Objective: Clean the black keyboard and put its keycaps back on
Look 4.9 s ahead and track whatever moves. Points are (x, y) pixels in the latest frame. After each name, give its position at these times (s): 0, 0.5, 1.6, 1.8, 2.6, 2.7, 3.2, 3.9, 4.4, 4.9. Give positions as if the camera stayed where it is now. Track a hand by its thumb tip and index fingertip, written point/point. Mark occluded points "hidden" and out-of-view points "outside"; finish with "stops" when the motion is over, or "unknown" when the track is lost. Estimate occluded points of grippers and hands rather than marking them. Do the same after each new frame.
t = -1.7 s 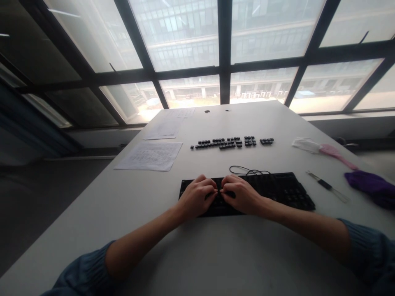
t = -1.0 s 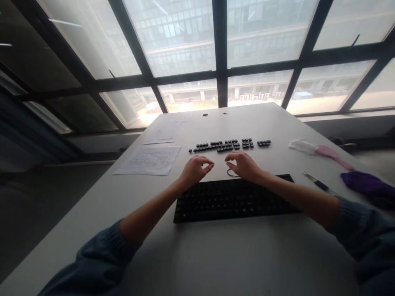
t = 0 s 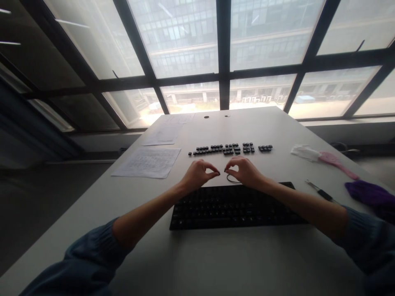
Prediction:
black keycap: (219, 173) (224, 199) (225, 202) hidden hidden hidden hidden hidden hidden hidden
black keycap: (225, 171) (228, 198) (228, 201) hidden hidden hidden hidden hidden hidden hidden
black keycap: (225, 154) (225, 154) (225, 154) (225, 154) (225, 154) (225, 154) (226, 153) (236, 198) (236, 200) (238, 201)
black keycap: (228, 153) (228, 153) (228, 153) (228, 153) (228, 153) (228, 153) (229, 152) (241, 196) (239, 199) (241, 200)
left hand: (219, 174)/(220, 172) (223, 200)/(226, 199) (226, 204)/(226, 207) (226, 203)/(225, 209) (223, 155)/(223, 153) (223, 153)/(224, 151) (225, 153)/(226, 153) (235, 198)/(238, 198) (235, 199)/(238, 203) (239, 203)/(237, 207)
right hand: (226, 171)/(226, 172) (230, 199)/(229, 200) (232, 203)/(230, 206) (232, 204)/(231, 207) (233, 151)/(231, 152) (231, 151)/(229, 152) (231, 152)/(229, 155) (242, 197)/(240, 199) (243, 199)/(240, 202) (244, 203)/(243, 205)

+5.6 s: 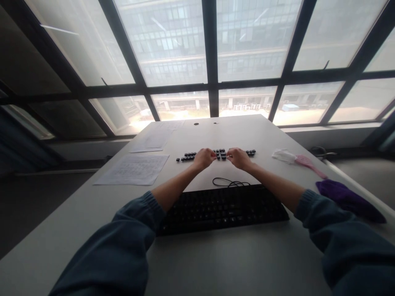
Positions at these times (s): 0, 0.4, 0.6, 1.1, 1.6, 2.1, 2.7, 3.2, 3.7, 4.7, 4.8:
black keycap: (218, 159) (220, 158) (222, 159) (230, 198) (231, 200) (230, 198) (231, 200) (231, 202) hidden hidden hidden
wide black keycap: (223, 159) (223, 157) (225, 158) (235, 196) (234, 197) (234, 198) (234, 199) (235, 201) hidden hidden hidden
left hand: (216, 158)/(217, 156) (220, 158)/(222, 159) (221, 160)/(222, 160) (229, 199)/(232, 199) (229, 201)/(232, 202) (229, 199)/(231, 200) (230, 201)/(232, 203) (232, 204)/(230, 208) (231, 203)/(231, 208) (230, 155)/(230, 154) (231, 156)/(231, 155)
right hand: (228, 158)/(227, 158) (225, 156)/(224, 159) (228, 158)/(226, 159) (238, 197)/(235, 198) (237, 199)/(236, 201) (238, 199)/(235, 201) (237, 200)/(235, 205) (237, 203)/(239, 209) (237, 202)/(237, 207) (238, 156)/(237, 157) (237, 156)/(236, 157)

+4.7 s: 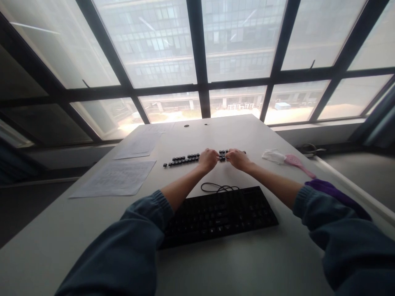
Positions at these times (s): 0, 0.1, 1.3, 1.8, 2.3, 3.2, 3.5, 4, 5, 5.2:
black keycap: (218, 158) (219, 158) (218, 164) (218, 169) (233, 201) (234, 205) (234, 205) (234, 206) (238, 205) (238, 205)
black keycap: (223, 160) (223, 160) (223, 160) (223, 160) (239, 196) (237, 202) (236, 204) (236, 206) (241, 205) (241, 205)
left hand: (220, 158)/(220, 157) (221, 159)/(221, 158) (218, 164)/(219, 163) (219, 168)/(220, 168) (232, 201)/(233, 201) (233, 206)/(234, 207) (232, 206)/(234, 206) (235, 206)/(234, 211) (237, 208)/(241, 209) (238, 207)/(241, 208)
right hand: (227, 159)/(226, 160) (227, 159)/(226, 160) (225, 160)/(223, 158) (226, 162)/(222, 161) (244, 197)/(237, 199) (240, 204)/(234, 203) (240, 204)/(234, 203) (238, 204)/(242, 213) (243, 202)/(240, 203) (242, 202)/(241, 206)

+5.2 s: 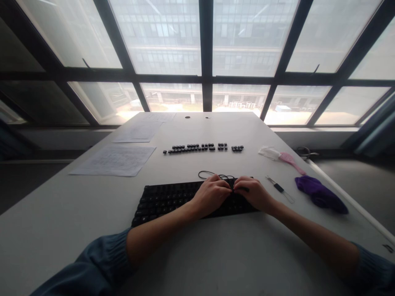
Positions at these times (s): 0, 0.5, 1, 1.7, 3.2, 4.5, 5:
black keycap: hidden (234, 151) (234, 151) (234, 151) (234, 149) (243, 186) (243, 187)
black keycap: hidden (238, 151) (238, 151) (238, 151) (236, 150) (246, 185) (246, 185)
left hand: (231, 193)/(234, 195) (231, 192)/(234, 194) (232, 192)/(234, 194) (233, 195)/(234, 193) (234, 149)/(236, 151) (242, 188)/(244, 190) (242, 187)/(245, 188)
right hand: (236, 189)/(234, 192) (237, 189)/(236, 192) (236, 190)/(235, 193) (238, 189)/(239, 192) (238, 149)/(237, 151) (252, 187)/(248, 191) (251, 187)/(247, 190)

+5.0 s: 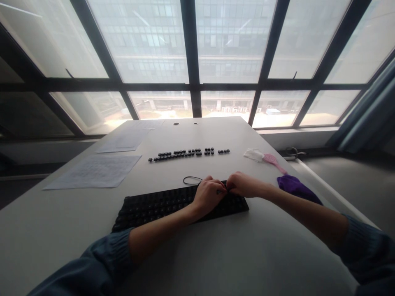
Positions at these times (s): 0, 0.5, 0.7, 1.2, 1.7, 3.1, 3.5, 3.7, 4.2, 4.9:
black keycap: (150, 160) (150, 160) (150, 160) (150, 160) (150, 160) (150, 160) (150, 160) (150, 160) (150, 160) (121, 188)
black keycap: hidden hidden hidden hidden (153, 162) (153, 162) (153, 162) (153, 162) (153, 162) (137, 189)
left hand: (226, 192)/(228, 192) (226, 191)/(228, 193) (226, 192)/(229, 196) (227, 193)/(227, 199) (229, 193)/(230, 198) (235, 200)/(233, 197) (197, 175)/(200, 168) (151, 158)/(152, 154) (150, 162)/(150, 159) (122, 188)/(126, 185)
right hand: (234, 191)/(230, 194) (235, 191)/(231, 195) (235, 190)/(231, 195) (234, 191)/(230, 192) (233, 189)/(234, 191) (238, 190)/(236, 196) (224, 172)/(222, 175) (188, 162)/(187, 164) (155, 161)/(156, 162) (139, 188)/(138, 189)

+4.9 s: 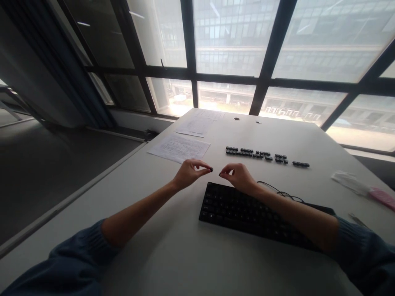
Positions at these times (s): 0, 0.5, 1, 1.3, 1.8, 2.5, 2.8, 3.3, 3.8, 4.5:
black keycap: (211, 169) (210, 188) (209, 189) (209, 190) (210, 191) (209, 191) (209, 192) hidden hidden hidden
black keycap: (220, 174) (213, 190) (213, 191) (213, 191) (214, 191) (213, 191) (212, 193) hidden hidden hidden
black keycap: (227, 152) (227, 152) (227, 152) (227, 152) (227, 152) (227, 152) (227, 152) (227, 152) (227, 151) (213, 161)
left hand: (212, 170)/(212, 168) (211, 190)/(212, 190) (209, 190)/(212, 191) (207, 192)/(212, 191) (207, 194)/(213, 193) (207, 195)/(212, 193) (207, 195)/(212, 194) (215, 168)/(216, 166) (228, 152)/(229, 150) (213, 161)/(213, 160)
right hand: (221, 173)/(220, 174) (215, 191)/(212, 192) (215, 192)/(213, 193) (215, 192)/(213, 195) (217, 191)/(214, 194) (216, 193)/(213, 196) (213, 193)/(215, 201) (231, 167)/(228, 166) (231, 151)/(230, 154) (233, 150)/(230, 151)

